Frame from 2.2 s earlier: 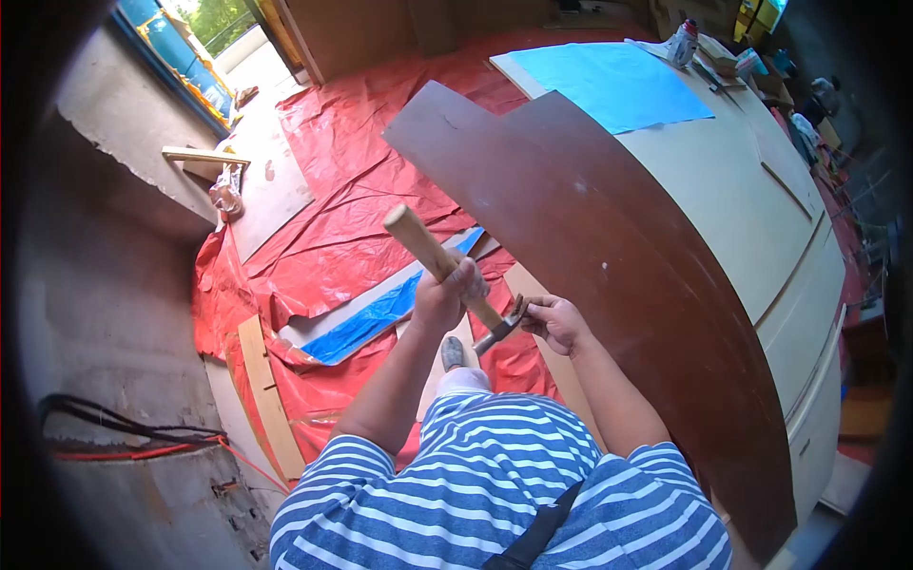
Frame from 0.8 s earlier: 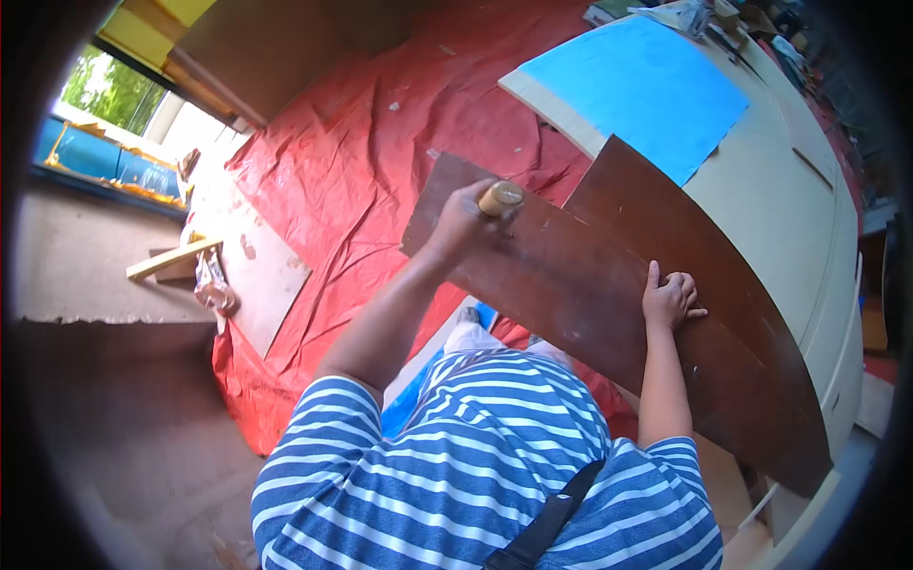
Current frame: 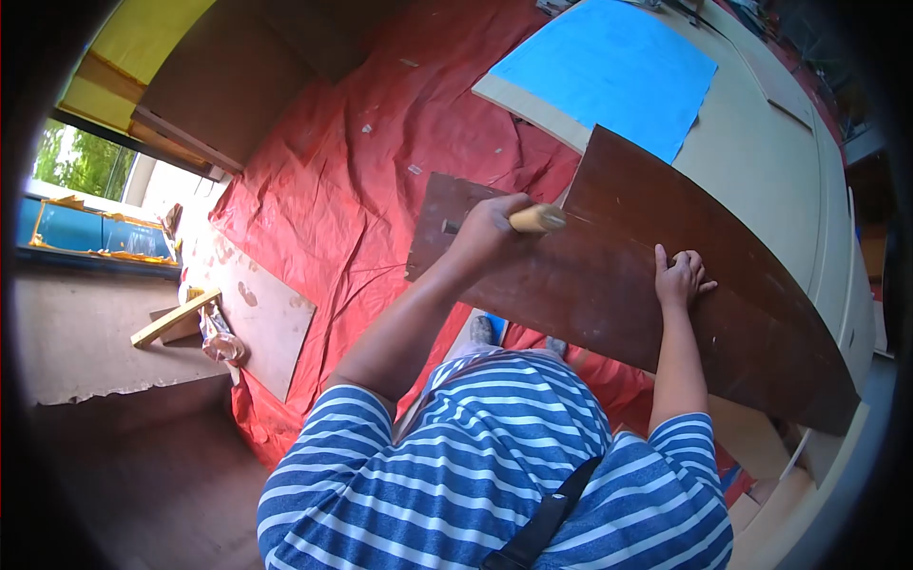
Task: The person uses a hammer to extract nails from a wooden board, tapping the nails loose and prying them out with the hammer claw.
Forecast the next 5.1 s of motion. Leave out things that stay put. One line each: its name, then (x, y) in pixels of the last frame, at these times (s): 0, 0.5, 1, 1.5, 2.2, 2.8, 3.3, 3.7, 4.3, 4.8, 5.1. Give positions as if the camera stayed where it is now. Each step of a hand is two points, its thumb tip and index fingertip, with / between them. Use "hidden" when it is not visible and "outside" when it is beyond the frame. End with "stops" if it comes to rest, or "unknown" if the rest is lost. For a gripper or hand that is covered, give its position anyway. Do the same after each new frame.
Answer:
claw hammer with wooden handle: (499, 222) (388, 212) (651, 178) (723, 217) (729, 247) (731, 237) (740, 209) stops
long dark brown board: (649, 311) (649, 311) (649, 311) (649, 311) (649, 311) (649, 311) (660, 318) (668, 330) (662, 365) (577, 382) (551, 386)
left hand: (546, 232)/(538, 218) (398, 191)/(386, 201) (685, 171)/(665, 173) (752, 233)/(745, 227) (708, 251)/(696, 234) (667, 291)/(664, 257) (675, 292)/(667, 259) (681, 289)/(665, 272) (650, 329)/(637, 304) (582, 366)/(574, 335) (558, 372)/(546, 342)
right hand: (660, 249)/(678, 261) (661, 248)/(677, 260) (667, 257)/(690, 241) (694, 264)/(694, 260) (686, 262)/(685, 263) (739, 275)/(747, 261) (758, 394)/(731, 399) (763, 409)/(751, 407) (732, 488)/(727, 474) (623, 492)/(615, 481) (612, 497)/(598, 489)

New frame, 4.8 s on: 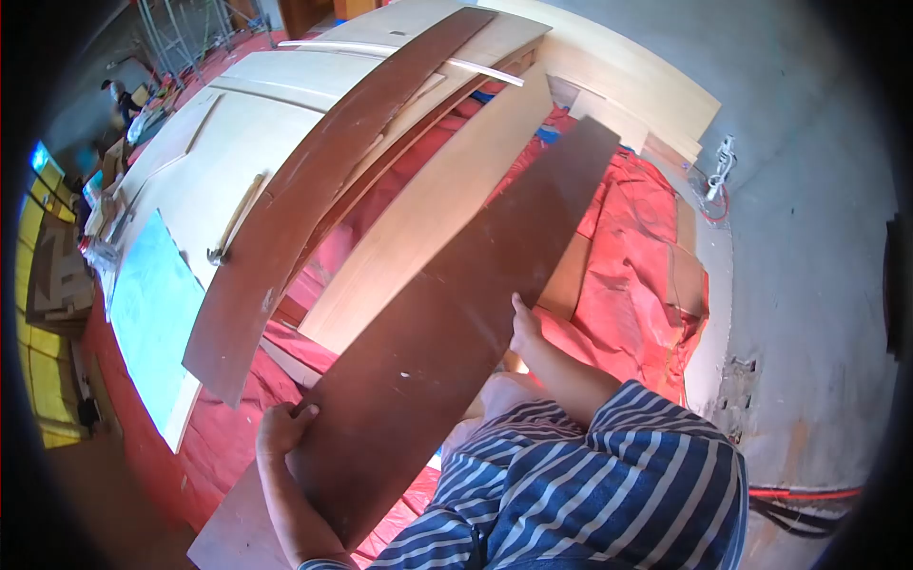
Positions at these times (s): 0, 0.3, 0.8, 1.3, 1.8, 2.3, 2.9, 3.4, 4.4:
long dark brown board: (435, 349) (443, 372) (437, 328) (446, 312) (436, 292) stops
left hand: (314, 412)/(299, 415) (343, 421)/(325, 429) (370, 321)/(355, 339) (380, 346)/(362, 346) (430, 419)/(419, 428) (285, 223)/(280, 227) (270, 201)/(270, 198) (271, 203)/(265, 203) (483, 416)/(474, 424)
right hand: (513, 295)/(509, 303) (517, 309)/(517, 322) (509, 269)/(523, 278) (600, 320)/(610, 321) (566, 293)/(574, 298) (459, 225)/(469, 225) (367, 164)/(354, 133) (358, 164)/(346, 144) (355, 166)/(345, 146)

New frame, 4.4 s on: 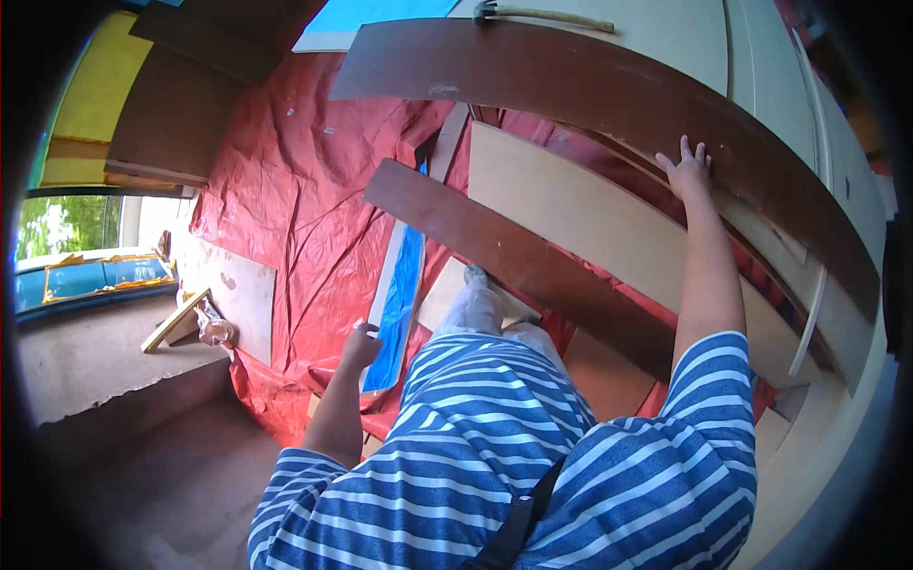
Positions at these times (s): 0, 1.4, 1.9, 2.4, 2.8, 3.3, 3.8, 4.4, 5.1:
claw hammer with wooden handle: (542, 16) (552, 21) outside (404, 1) outside outside outside outside outside
long board with one brown face and one pale face: (642, 103) (676, 105) (700, 109) (651, 20) outside outside (680, 12) (665, 20) (716, 54)
left hand: (379, 341)/(376, 332) (529, 17)/(531, 12) (476, 5)/(469, 2) (429, 4)/(415, 3) outside outside outside outside outside
right hand: (660, 155)/(687, 134) (694, 150)/(692, 134) (702, 146)/(699, 132) (739, 80)/(727, 62) (731, 45)/(735, 33) (724, 47)/(742, 45) (726, 45)/(738, 45) (727, 59)/(741, 56) (777, 73)/(785, 66)

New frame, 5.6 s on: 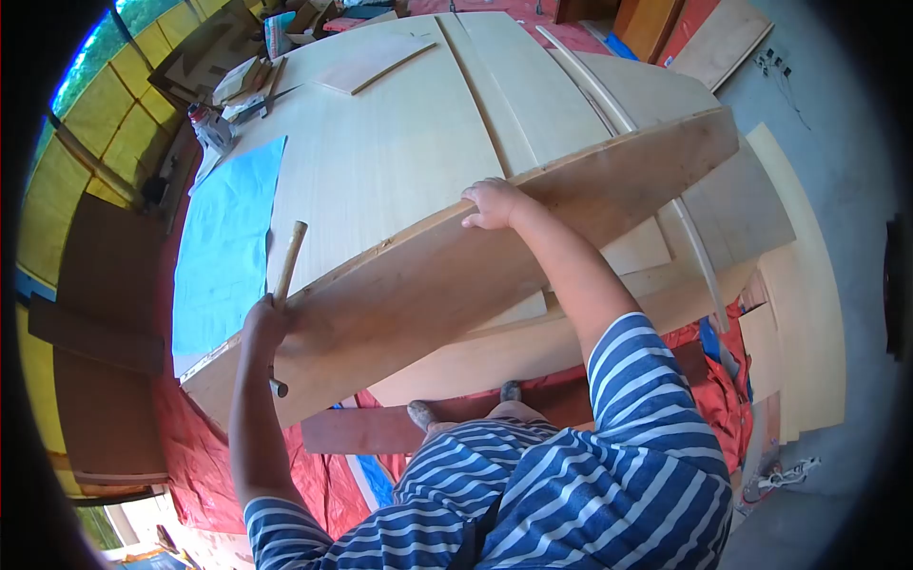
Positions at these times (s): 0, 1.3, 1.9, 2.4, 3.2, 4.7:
claw hammer with wooden handle: (280, 306) (278, 392) (332, 347) (350, 367) (345, 437) (494, 381)
long board with one brown face and one pale face: (449, 278) (450, 277) (482, 264) (517, 241) (499, 283) (513, 285)
left hand: (286, 314)/(279, 309) (291, 382)/(294, 389) (354, 347)/(350, 348) (356, 366)/(357, 347) (339, 431)/(330, 416) (505, 376)/(487, 377)
right hand: (466, 223)/(465, 196) (460, 311)/(476, 311) (570, 279)/(565, 289) (589, 234)/(587, 242) (561, 294)/(559, 300) unknown

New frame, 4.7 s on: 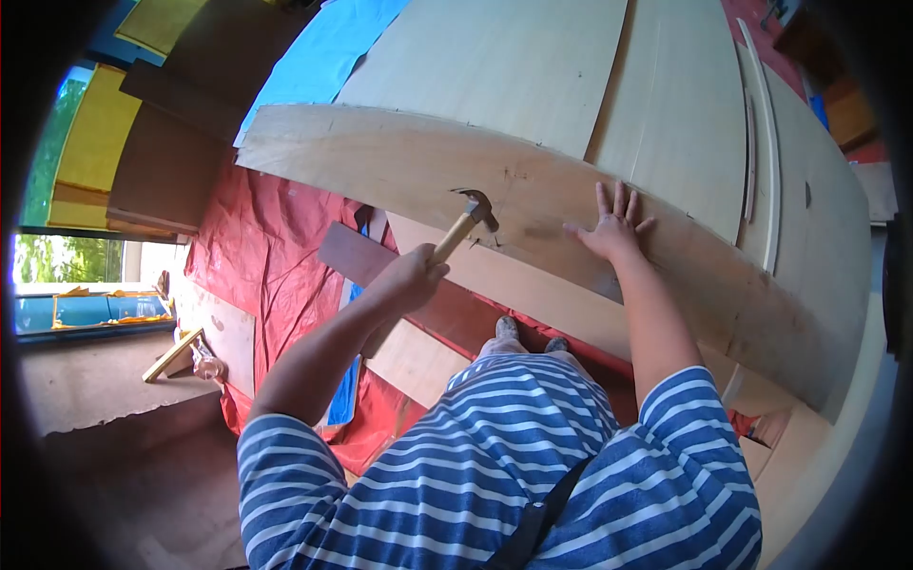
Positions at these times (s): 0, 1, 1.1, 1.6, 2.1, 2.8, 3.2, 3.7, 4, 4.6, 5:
claw hammer with wooden handle: (432, 264) (450, 296) (440, 315) (523, 312) (502, 319) (440, 258) (443, 271) (442, 284) (453, 268) (448, 196) (441, 213)
left hand: (443, 266)/(431, 257) (462, 302)/(445, 286) (457, 319)/(446, 311) (528, 304)/(530, 305) (499, 297)/(503, 300) (452, 269)/(437, 255) (453, 281)/(441, 266) (456, 296)/(440, 273) (465, 279)/(450, 253) (441, 197)/(442, 195) (432, 198)/(438, 197)

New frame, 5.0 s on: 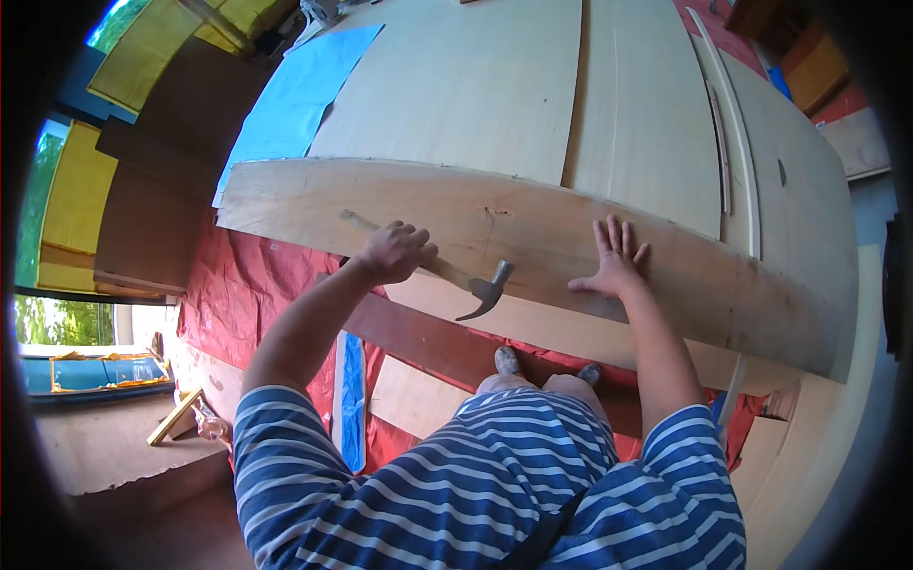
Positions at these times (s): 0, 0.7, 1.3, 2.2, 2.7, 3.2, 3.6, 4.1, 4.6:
claw hammer with wooden handle: (428, 262) (411, 244) (410, 224) (416, 249) (403, 226) (390, 243) (412, 262) (399, 246) (410, 275)
long board with one brown face and one pale face: (521, 238) (521, 238) (521, 238) (506, 235) (500, 238) (495, 263) (494, 264) (495, 265) (493, 280)
left hand: (417, 248)/(423, 247) (412, 247)/(413, 246) (410, 220)/(411, 220) (422, 259)/(417, 248) (413, 227)/(410, 219) (404, 253)/(398, 241) (418, 271)/(411, 255) (410, 257)/(400, 230) (409, 284)/(405, 257)

